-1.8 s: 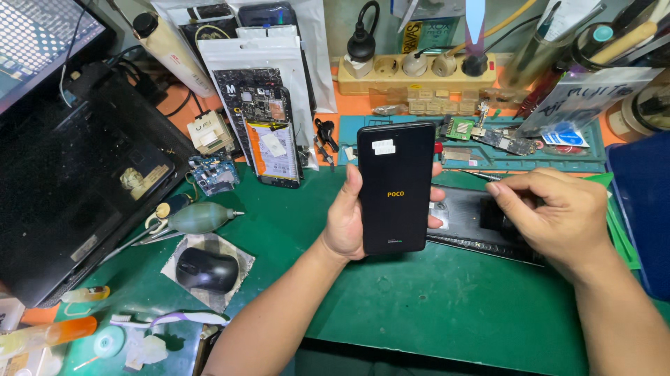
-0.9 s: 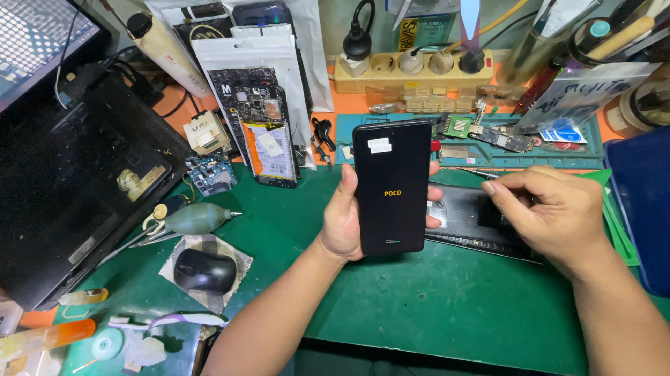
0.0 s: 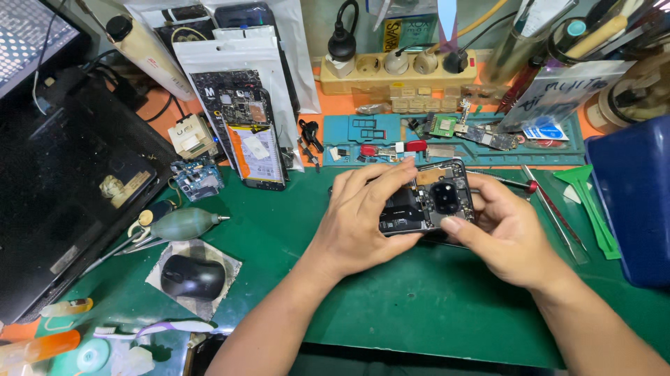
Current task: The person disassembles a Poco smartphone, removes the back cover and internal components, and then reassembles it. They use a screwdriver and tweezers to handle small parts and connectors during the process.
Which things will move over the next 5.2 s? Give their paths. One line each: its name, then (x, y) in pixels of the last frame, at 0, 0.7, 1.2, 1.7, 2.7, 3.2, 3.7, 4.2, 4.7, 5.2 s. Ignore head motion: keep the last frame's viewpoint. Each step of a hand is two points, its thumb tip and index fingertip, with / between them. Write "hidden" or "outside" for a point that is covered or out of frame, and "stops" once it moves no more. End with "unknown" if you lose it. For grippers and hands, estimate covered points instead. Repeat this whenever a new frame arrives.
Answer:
black Poco smartphone: (403, 201) (408, 202) (403, 190) (388, 195) stops
black plastic motherboard cover with camera cutout: (489, 215) (489, 215) (489, 215) (489, 215) (489, 215) (489, 215) (501, 214) (502, 215) (509, 218) (508, 192)
left hand: (418, 225)/(410, 173) (424, 227)/(423, 186) (420, 226)/(405, 161) (349, 181)/(419, 163) (343, 182)/(412, 160) stops
right hand: (447, 226)/(446, 185) (438, 220)/(436, 185) (479, 205)/(469, 157) (477, 200)/(473, 161) (480, 201)/(466, 180) (527, 169)/(526, 154) (504, 217)/(503, 188) (501, 220)/(505, 186) (509, 225)/(525, 197) (518, 180)/(516, 175)

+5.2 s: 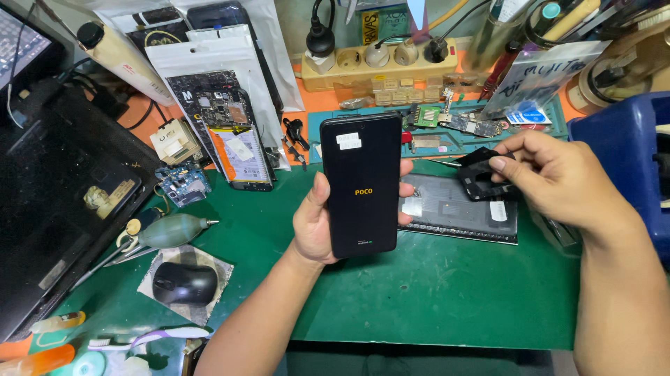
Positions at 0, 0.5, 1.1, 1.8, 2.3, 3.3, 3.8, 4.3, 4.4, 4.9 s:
black Poco smartphone: (363, 187) (362, 186) (363, 187) (367, 209) (365, 214) (342, 227) (388, 250) (379, 238) stops
black plastic motherboard cover with camera cutout: (487, 175) (449, 179) (447, 181) (442, 185) (437, 184) (426, 168) (406, 200) (378, 206) stops
left hand: (321, 179)/(390, 150) (320, 177)/(389, 150) (323, 178)/(391, 150) (356, 175)/(363, 159) (362, 162)/(358, 170) (275, 175)/(337, 149) (358, 166)/(407, 158) (338, 172)/(405, 161) (335, 173)/(404, 162) (369, 209)/(403, 165)
right hand: (498, 163)/(496, 159) (466, 180)/(471, 170) (462, 179)/(463, 166) (456, 176)/(458, 170) (454, 173)/(452, 167) (442, 179)/(445, 172) (436, 221)/(431, 208) (407, 243)/(393, 224) stops

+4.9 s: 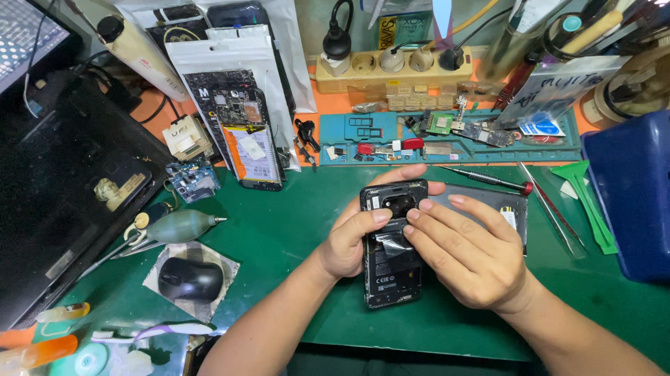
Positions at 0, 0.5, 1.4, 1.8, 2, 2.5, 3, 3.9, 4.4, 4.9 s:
black Poco smartphone: (394, 245) (397, 249) (396, 267) (403, 258) (407, 260) (414, 264) (411, 256) stops
black plastic motherboard cover with camera cutout: (396, 212) (397, 213) (405, 227) (407, 221) (408, 221) (411, 221) (405, 213) (407, 213) (399, 210) (405, 214)
left hand: (387, 215)/(421, 173) (385, 209)/(425, 176) (395, 224)/(435, 187) (393, 217)/(416, 161) (395, 232)/(432, 183) (397, 255)/(426, 183) (391, 233)/(412, 183) (378, 213)/(411, 184) (372, 210)/(401, 180) (370, 195)/(412, 186)
right hand: (430, 250)/(407, 232) (429, 246)/(407, 231) (441, 286)/(418, 236) (425, 234)/(415, 189) (424, 230)/(418, 192) (427, 225)/(418, 186) (425, 221)/(435, 169) (410, 245)/(406, 239) (401, 262)/(390, 242) (403, 263)/(390, 245)

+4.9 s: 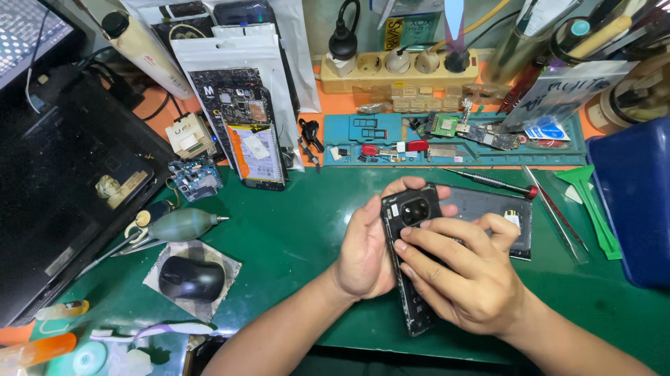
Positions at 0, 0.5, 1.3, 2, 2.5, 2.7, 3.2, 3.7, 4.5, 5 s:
black Poco smartphone: (416, 259) (425, 267) (426, 288) (426, 271) (418, 216) (408, 159) (407, 180) (398, 174) (447, 146) (435, 139)
black plastic motherboard cover with camera cutout: (415, 217) (429, 223) (440, 262) (457, 245) (470, 222) (410, 212) (406, 226) (401, 224) (445, 201) (435, 196)
left hand: (379, 197)/(421, 189) (376, 212)/(437, 206) (427, 231)/(451, 192) (430, 254)/(469, 219) (289, 165)/(410, 192) (414, 225)/(391, 155) (422, 224)/(394, 181) (415, 217)/(386, 176) (418, 212)/(431, 184) (408, 202)/(416, 178)
right hand: (412, 267)/(400, 249) (430, 261)/(418, 246) (450, 241)/(438, 228) (464, 217)/(453, 215) (491, 191)/(476, 180) (439, 215)/(446, 193) (448, 220)/(437, 207) (447, 225)/(438, 203) (481, 199)/(478, 175) (460, 217)/(470, 170)

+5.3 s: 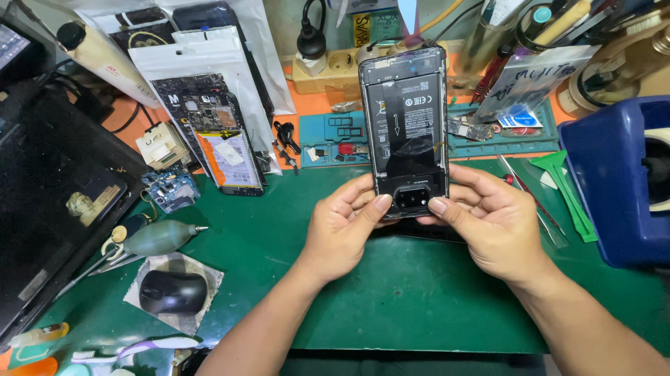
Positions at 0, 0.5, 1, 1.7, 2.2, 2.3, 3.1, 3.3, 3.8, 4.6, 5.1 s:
black Poco smartphone: (406, 138) (423, 159) (397, 232) (381, 213) (372, 221) (372, 217) (363, 204) (368, 206) (375, 211) (352, 197) (353, 199)
black plastic motherboard cover with camera cutout: (410, 193) (418, 211) hidden hidden hidden hidden hidden hidden hidden hidden hidden
left hand: (387, 201)/(395, 177) (390, 201)/(400, 190) (364, 198)/(376, 216) (381, 210)/(371, 174) (379, 205)/(373, 186) (381, 201)/(373, 181) (310, 173)/(394, 169) (320, 177)/(402, 174) (329, 181)/(406, 176) (299, 174)/(379, 156) (298, 176)/(380, 157)
right hand: (435, 210)/(439, 170) (446, 189)/(431, 171) (445, 205)/(432, 164) (400, 236)/(387, 226) (390, 247)/(385, 237) (390, 241)/(378, 225) (420, 240)/(408, 223) (389, 269)/(374, 248) (446, 209)/(447, 171) (399, 255)/(389, 228) (379, 280)/(366, 255)

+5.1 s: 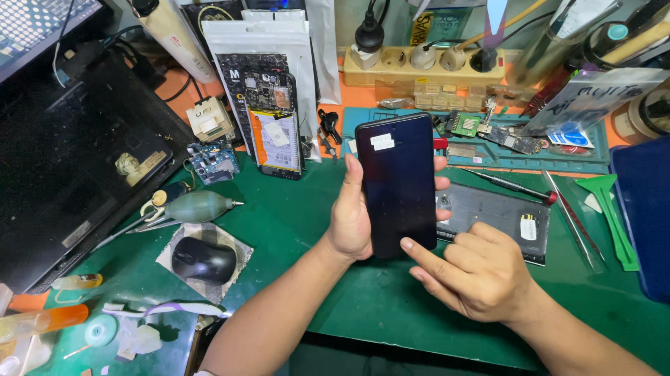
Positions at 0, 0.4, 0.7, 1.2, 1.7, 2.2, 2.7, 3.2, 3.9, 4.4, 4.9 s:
black Poco smartphone: (399, 187) (399, 187) (410, 196) (412, 196) (403, 190) (401, 189) (396, 186) stops
left hand: (349, 157)/(429, 150) (351, 159)/(429, 149) (366, 164)/(448, 170) (366, 168)/(442, 162) (355, 165)/(432, 151) (354, 161)/(435, 158) (346, 158)/(427, 152) (343, 157)/(423, 145) stops
right hand: (414, 269)/(406, 242) (425, 268)/(415, 241) (445, 255)/(437, 226) (404, 263)/(399, 218) (443, 247)/(431, 213) (411, 258)/(402, 219) (426, 259)/(413, 219) (438, 248)/(426, 215) (435, 258)/(423, 224) (437, 260)/(424, 231) (437, 259)/(424, 230)

